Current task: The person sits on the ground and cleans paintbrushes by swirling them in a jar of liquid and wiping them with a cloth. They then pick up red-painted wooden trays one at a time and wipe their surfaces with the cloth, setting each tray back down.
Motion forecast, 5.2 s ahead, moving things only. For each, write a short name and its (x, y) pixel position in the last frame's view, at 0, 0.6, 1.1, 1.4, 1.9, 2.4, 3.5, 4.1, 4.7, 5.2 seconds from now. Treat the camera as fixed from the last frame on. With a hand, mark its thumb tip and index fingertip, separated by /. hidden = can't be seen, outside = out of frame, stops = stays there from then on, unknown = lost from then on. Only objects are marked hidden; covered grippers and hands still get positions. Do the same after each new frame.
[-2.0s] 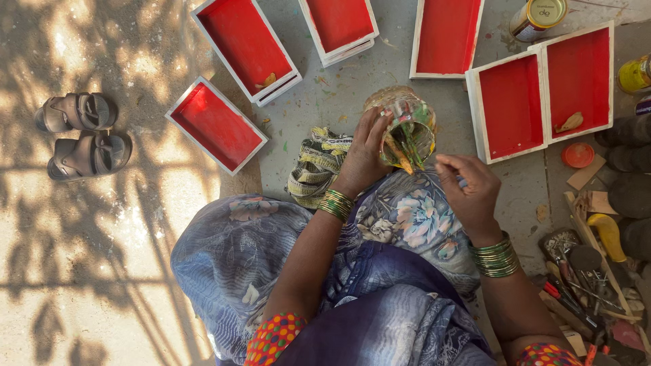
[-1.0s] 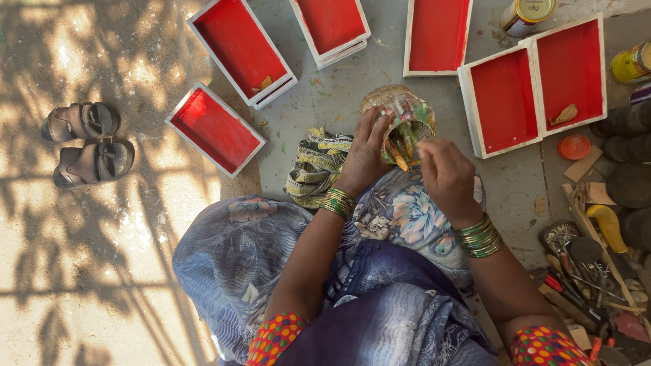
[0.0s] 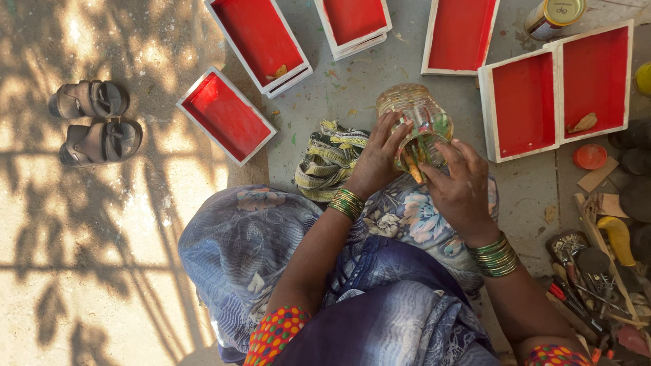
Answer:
paint-stained clear plastic jar: (416, 123) (418, 123) (415, 125) (415, 123) (416, 122) (417, 123) (413, 123) (414, 125) (412, 123) (402, 122)
bunch of paintbrushes: (417, 163) (424, 162) (418, 167) (416, 165) (420, 160) (423, 163) (431, 158) (420, 156) (413, 152) (403, 153)
left hand: (413, 165)/(411, 122) (413, 164)/(413, 120) (410, 170)/(411, 128) (413, 164)/(410, 121) (412, 164)/(410, 119) (414, 163)/(412, 118) (409, 159)/(407, 115) (410, 167)/(409, 123) (406, 166)/(408, 128) (393, 166)/(394, 125)
right hand: (425, 178)/(423, 166) (443, 164)/(451, 160) (437, 173)/(431, 166) (430, 187)/(426, 171) (429, 175)/(438, 171) (435, 179)/(444, 176) (460, 187)/(470, 184) (426, 162)/(430, 156) (419, 162)/(418, 155) (422, 162)/(421, 159)

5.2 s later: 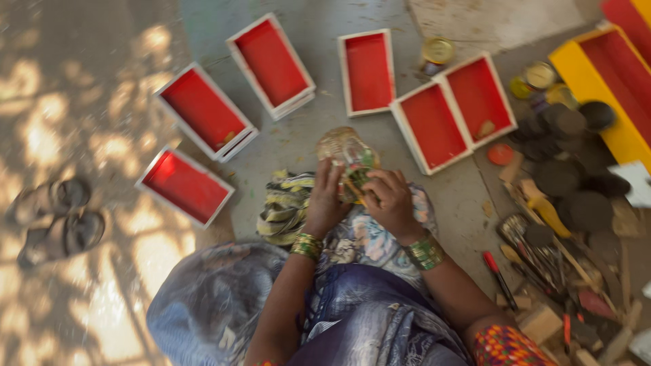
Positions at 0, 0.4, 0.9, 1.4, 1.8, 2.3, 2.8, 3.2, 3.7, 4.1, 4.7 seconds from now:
paint-stained clear plastic jar: (348, 160) (339, 160) (340, 159) (337, 155) (331, 152) (347, 161) (348, 166) (348, 165) (350, 163) (350, 161) (349, 155)
bunch of paintbrushes: (355, 186) (346, 190) (346, 188) (341, 169) (333, 159) (357, 183) (356, 194) (356, 189) (370, 174) (370, 169) (370, 162)
left hand: (351, 200)/(340, 164) (340, 201)/(323, 164) (345, 198)/(324, 159) (341, 182)/(311, 144) (338, 178)/(304, 138) (357, 194)/(334, 152) (361, 207)/(343, 164) (361, 202)/(341, 160) (359, 202)/(341, 154) (361, 194)/(340, 148) (360, 188)/(333, 140)
right hand: (370, 189)/(368, 187) (360, 183)/(358, 178) (358, 181)/(357, 177) (365, 179)/(364, 170) (375, 175)/(374, 165) (386, 186)/(385, 177) (365, 217)/(358, 205) (375, 199)/(362, 191) (396, 182)/(383, 172) (399, 181)/(388, 171) (399, 171)/(404, 164)

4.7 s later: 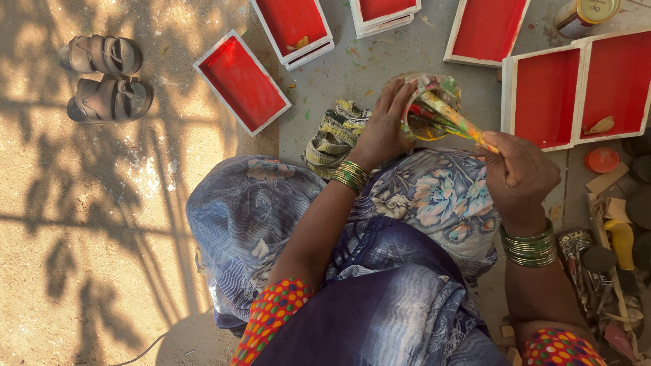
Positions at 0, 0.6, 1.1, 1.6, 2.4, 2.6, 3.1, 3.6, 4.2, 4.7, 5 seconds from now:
paint-stained clear plastic jar: (427, 106) (429, 98) (423, 76) (428, 63) stops
bunch of paintbrushes: (453, 121) (471, 116) (548, 77) (325, 93) (155, 132) (157, 131) (168, 121) (170, 127) (171, 108) (173, 110) (167, 114)
left hand: (420, 145)/(414, 82) (416, 135)/(411, 70) (415, 116)/(395, 50) (345, 173)/(376, 110) (204, 139)/(202, 113) (199, 132)/(196, 106) (219, 117)/(211, 98) (215, 121)/(206, 103) (226, 121)/(219, 93) (225, 122)/(219, 96) (212, 121)/(215, 98)
right hand: (482, 143)/(492, 137) (510, 138)/(533, 132) outside/(642, 139) (411, 147)/(420, 154) (387, 136)/(377, 127) (444, 135)/(444, 120) (437, 139)/(438, 127) (429, 143)/(429, 131) (429, 144)/(428, 133) stops

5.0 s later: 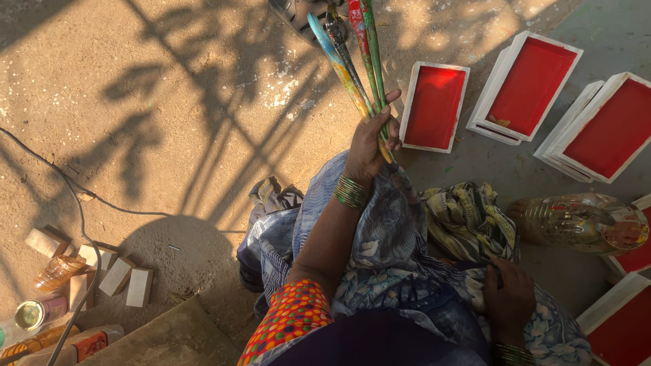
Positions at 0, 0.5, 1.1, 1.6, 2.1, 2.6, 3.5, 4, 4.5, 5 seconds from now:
paint-stained clear plastic jar: (578, 223) (578, 223) (544, 236) (522, 235) (525, 235) (570, 232) (574, 231) (582, 231) stops
bunch of paintbrushes: (359, 71) (340, 71) (326, 56) (323, 56) (326, 57) (327, 60) (357, 62) (435, 102) (383, 88) (345, 80)
left hand: (386, 108)/(398, 94) (365, 113)/(375, 98) (345, 103)/(352, 92) (340, 100)/(348, 88) (340, 100)/(349, 87) (342, 101)/(351, 91) (375, 118)/(383, 107) (436, 153)/(447, 144) (410, 133)/(419, 120) (377, 107)/(379, 105)
right hand: (488, 267)/(495, 260) (550, 258)/(620, 266) (514, 264)/(545, 261) (484, 271)/(504, 270) (488, 269)/(503, 267) (541, 259)/(573, 253) (536, 251)/(593, 257) (564, 267)/(615, 271) (564, 268)/(609, 267) (571, 270)/(615, 267)

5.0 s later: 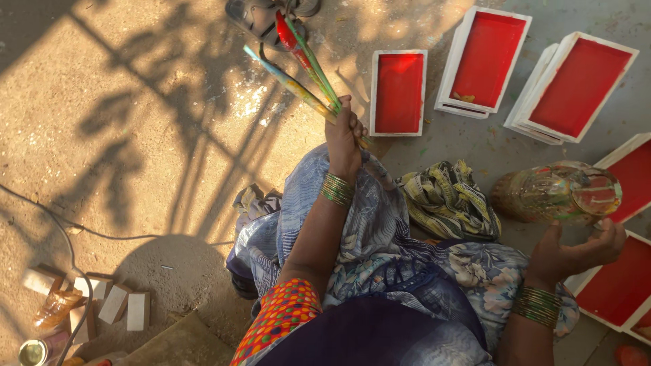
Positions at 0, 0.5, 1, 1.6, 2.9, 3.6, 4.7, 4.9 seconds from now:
bunch of paintbrushes: (310, 79) (303, 58) (300, 61) (305, 63) (310, 63) (328, 63) (334, 71) (329, 71)
left hand: (345, 102)/(348, 99) (341, 99)/(329, 101) (341, 98)/(323, 98) (347, 105)/(326, 99) (348, 101)/(330, 97) (356, 96)/(358, 102) (349, 95)/(365, 87) (346, 95)/(363, 88)

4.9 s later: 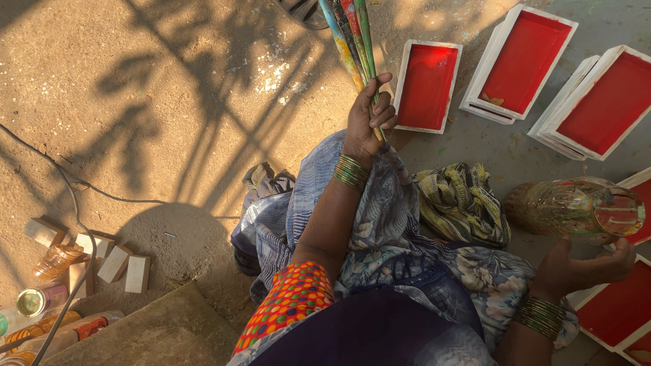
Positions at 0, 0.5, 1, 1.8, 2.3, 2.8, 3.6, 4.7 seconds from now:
bunch of paintbrushes: (357, 55) (355, 54) (352, 54) (349, 51) (373, 49) (400, 50) (346, 53) (360, 53)
yellow and black striped cloth: (460, 205) (460, 205) (460, 205) (457, 202) (450, 204) (456, 192) (451, 192) (455, 196)
left hand: (371, 82)/(390, 78) (369, 83)/(388, 77) (375, 83)/(389, 83) (370, 85)/(384, 85) (391, 89)/(404, 89) (411, 89)/(422, 93) (375, 82)/(382, 82) (383, 85)/(394, 81)
right hand: (569, 246)/(619, 242) (573, 243)/(624, 247) (569, 247)/(602, 243) (444, 226)/(464, 199) (457, 219)/(462, 210) (469, 199)/(474, 195) (473, 194)/(486, 190) (472, 194)/(499, 184)

